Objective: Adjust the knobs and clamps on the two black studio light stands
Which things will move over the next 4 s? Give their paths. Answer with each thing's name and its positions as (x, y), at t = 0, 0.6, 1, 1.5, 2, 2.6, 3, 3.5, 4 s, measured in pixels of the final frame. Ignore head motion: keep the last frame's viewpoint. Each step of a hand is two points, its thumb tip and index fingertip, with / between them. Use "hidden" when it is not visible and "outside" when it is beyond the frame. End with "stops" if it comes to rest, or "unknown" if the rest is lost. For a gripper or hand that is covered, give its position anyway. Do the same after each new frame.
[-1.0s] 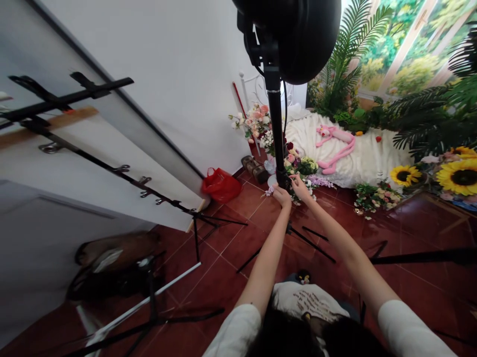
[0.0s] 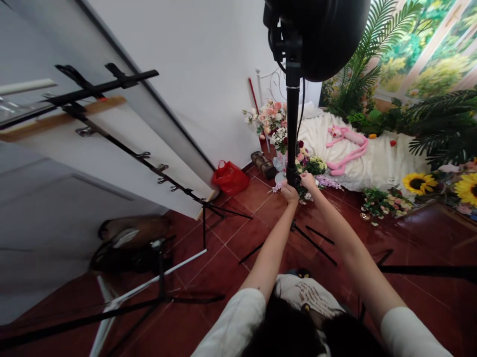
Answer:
black light stand with round reflector lamp: (292, 141) (293, 145) (364, 210) stops
black light stand with red-striped strobe: (443, 271) (443, 271) (443, 271) outside outside outside outside outside outside
left hand: (283, 180)/(288, 178) (292, 200)/(285, 193) (355, 234)/(355, 227) outside outside outside outside outside outside
right hand: (296, 175)/(295, 179) (323, 230)/(320, 230) (383, 245)/(379, 244) outside/(469, 291) outside outside outside outside outside

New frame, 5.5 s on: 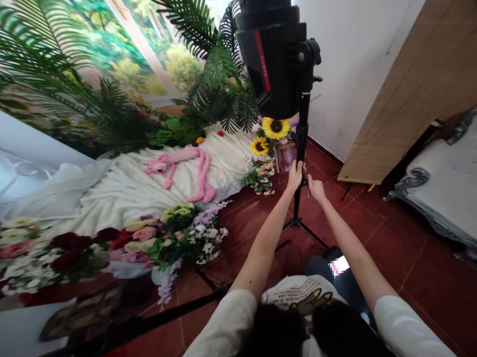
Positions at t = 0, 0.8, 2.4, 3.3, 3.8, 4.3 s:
left hand: (300, 161)/(304, 166) (277, 227)/(281, 226) (110, 332)/(108, 329) (109, 333)/(108, 329) (100, 340)/(92, 337) outside/(40, 355)

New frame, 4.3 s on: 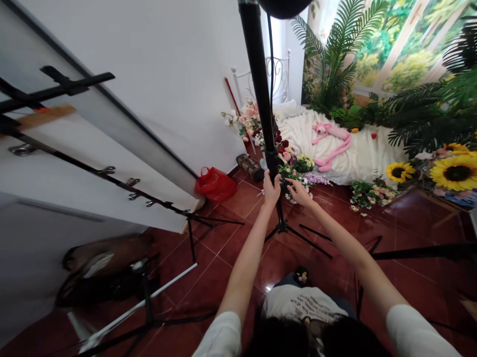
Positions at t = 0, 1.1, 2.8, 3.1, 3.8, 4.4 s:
black light stand with round reflector lamp: (268, 134) (267, 111) (267, 108) (268, 111) (267, 109) (266, 159)
left hand: (278, 176)/(275, 172) (276, 162)/(276, 159) (278, 173)/(278, 177) (279, 173)/(278, 177) (281, 195)/(273, 188) (399, 229)/(400, 223)
right hand: (288, 186)/(284, 179) (286, 179)/(283, 183) (285, 175)/(274, 179) unknown

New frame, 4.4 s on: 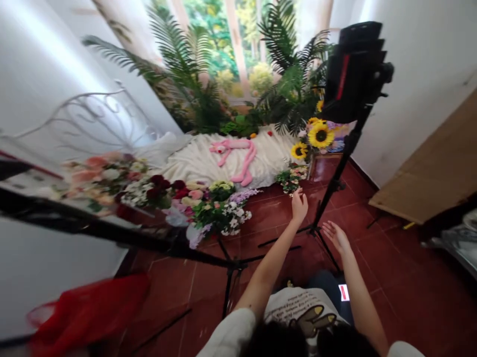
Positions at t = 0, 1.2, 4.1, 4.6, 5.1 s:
black light stand with red-striped strobe: (353, 139) (350, 144) (349, 147) (342, 161) (342, 166)
left hand: (303, 195)/(302, 190) (342, 163)/(344, 172) (347, 176)/(343, 169) unknown
right hand: (330, 223)/(329, 223) (346, 186)/(342, 189) (338, 150)/(348, 139) (333, 167)/(345, 157) (340, 180)/(343, 172)

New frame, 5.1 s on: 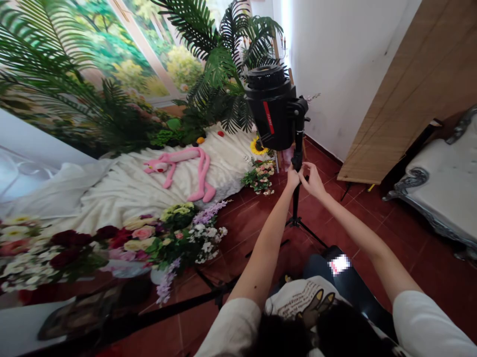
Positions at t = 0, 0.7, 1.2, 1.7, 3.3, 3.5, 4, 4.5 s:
black light stand with red-striped strobe: (298, 158) (298, 158) (299, 159) hidden (302, 161) (299, 161) (269, 225) (269, 225)
right hand: (300, 174)/(301, 164) (307, 188)/(302, 184) (310, 177)/(305, 181) (311, 172)/(311, 175) (303, 172)/(303, 182) (305, 170)/(304, 181) (263, 198)/(265, 209) (180, 246)/(196, 251)

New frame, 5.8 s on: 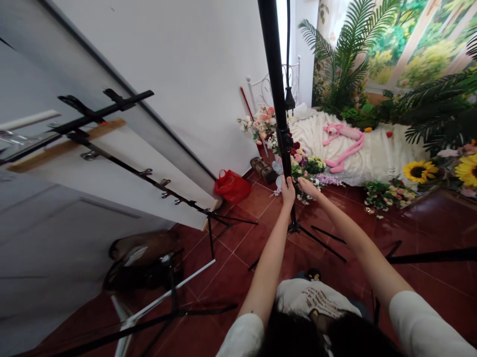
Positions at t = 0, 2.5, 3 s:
black light stand with round reflector lamp: (280, 111) (282, 141) (284, 139)

